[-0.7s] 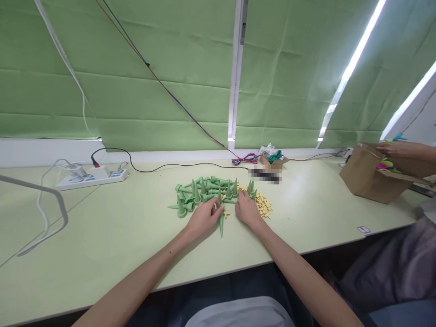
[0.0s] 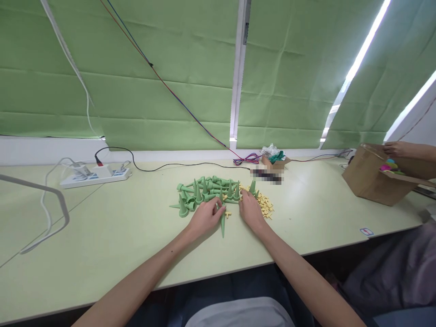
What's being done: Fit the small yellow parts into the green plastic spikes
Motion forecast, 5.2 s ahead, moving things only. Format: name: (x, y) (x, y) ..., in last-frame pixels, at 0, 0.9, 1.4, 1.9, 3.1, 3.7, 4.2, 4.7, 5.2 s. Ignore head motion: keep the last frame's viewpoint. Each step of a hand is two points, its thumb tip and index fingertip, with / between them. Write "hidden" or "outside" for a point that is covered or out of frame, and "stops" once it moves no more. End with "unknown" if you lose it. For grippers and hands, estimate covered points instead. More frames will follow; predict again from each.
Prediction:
green plastic spike: (223, 223) (223, 223) (223, 223) (223, 223) (223, 223) (223, 223) (223, 220) (223, 220) (222, 213)
left hand: (224, 207)/(222, 211) (224, 206)/(224, 206) (228, 208)/(231, 205) (229, 208)/(231, 211) (221, 197)/(221, 206) (223, 204)/(224, 205) (227, 214)/(225, 208) (226, 211)/(224, 207) (227, 204)/(220, 203)
right hand: (244, 201)/(240, 194) (232, 199)/(230, 197) (227, 205)/(223, 204) (229, 203)/(223, 205) (232, 199)/(228, 201) (233, 197)/(230, 204) (232, 198)/(229, 202) (233, 197)/(231, 200) (234, 196)/(232, 200)

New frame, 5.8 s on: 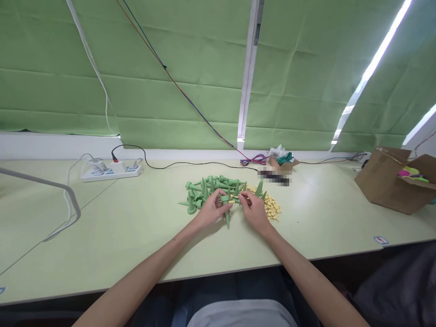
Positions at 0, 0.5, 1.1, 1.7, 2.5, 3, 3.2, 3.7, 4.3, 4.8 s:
right hand: (240, 196)/(238, 200) (241, 196)/(238, 201) (237, 200)/(234, 202) (236, 201)/(234, 202) (236, 201)/(233, 205) (236, 199)/(240, 211) (236, 199)/(242, 212) (234, 201)/(232, 201) (235, 202)/(233, 203) (236, 201)/(237, 209)

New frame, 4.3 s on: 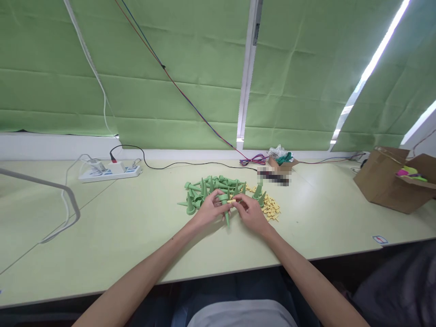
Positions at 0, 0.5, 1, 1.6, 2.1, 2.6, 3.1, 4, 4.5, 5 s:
right hand: (235, 202)/(232, 203) (235, 201)/(236, 209) (235, 200)/(240, 213) (237, 198)/(237, 208) (236, 199)/(240, 211) (237, 198)/(240, 213) (237, 199)/(235, 202) (235, 202)/(232, 202) (235, 202)/(233, 205) (235, 201)/(237, 209)

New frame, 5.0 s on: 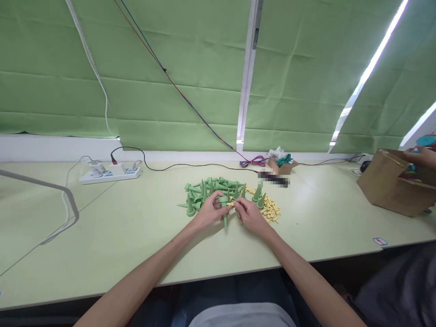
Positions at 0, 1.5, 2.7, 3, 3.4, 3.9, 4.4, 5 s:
right hand: (235, 202)/(237, 211) (234, 204)/(231, 203) (234, 205)/(231, 204) (235, 205)/(233, 207) (234, 205)/(234, 209) (234, 205)/(231, 206) (235, 205)/(233, 208) (234, 204)/(233, 209)

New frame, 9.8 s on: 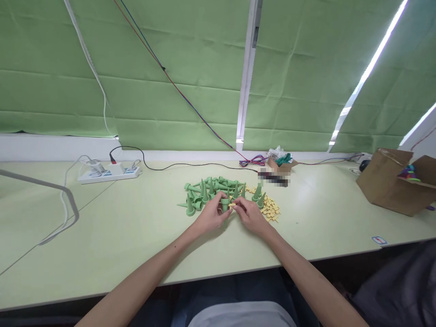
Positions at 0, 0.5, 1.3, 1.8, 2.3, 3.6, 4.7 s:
green plastic spike: (225, 207) (225, 207) (225, 212) (225, 213) (225, 213) (237, 204) (237, 210)
small yellow plastic part: (232, 205) (232, 205) (232, 205) (232, 207) (232, 207) (229, 196) hidden
left hand: (232, 210)/(228, 203) (232, 210)/(228, 204) (236, 209)/(227, 201) (235, 211)/(229, 204) (234, 211)/(229, 204) (230, 199)/(219, 204) (234, 209)/(220, 221)
right hand: (235, 205)/(233, 208) (235, 205)/(233, 208) (236, 201)/(240, 213) (235, 202)/(241, 214) (235, 202)/(241, 214) (235, 204)/(237, 211) (238, 204)/(238, 207)

